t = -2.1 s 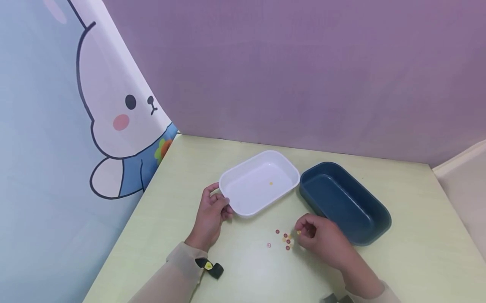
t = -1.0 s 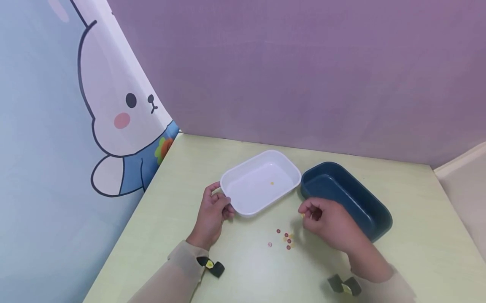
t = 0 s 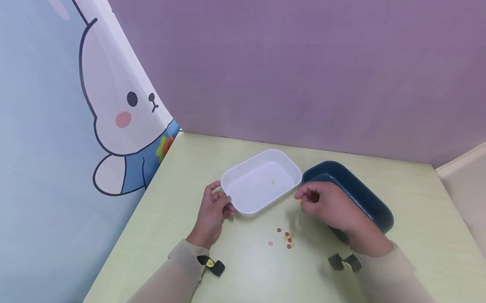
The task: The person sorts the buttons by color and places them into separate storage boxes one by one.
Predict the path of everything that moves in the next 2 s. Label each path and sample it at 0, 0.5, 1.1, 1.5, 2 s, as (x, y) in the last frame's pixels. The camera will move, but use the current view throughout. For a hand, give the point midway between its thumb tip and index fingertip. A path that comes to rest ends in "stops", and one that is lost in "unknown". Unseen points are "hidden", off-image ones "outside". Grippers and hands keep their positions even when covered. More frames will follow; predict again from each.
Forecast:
small yellow button: (299, 199) (293, 189) (284, 181) (279, 178) (276, 173)
right hand: (299, 203) (292, 191) (283, 182) (279, 178) (274, 172)

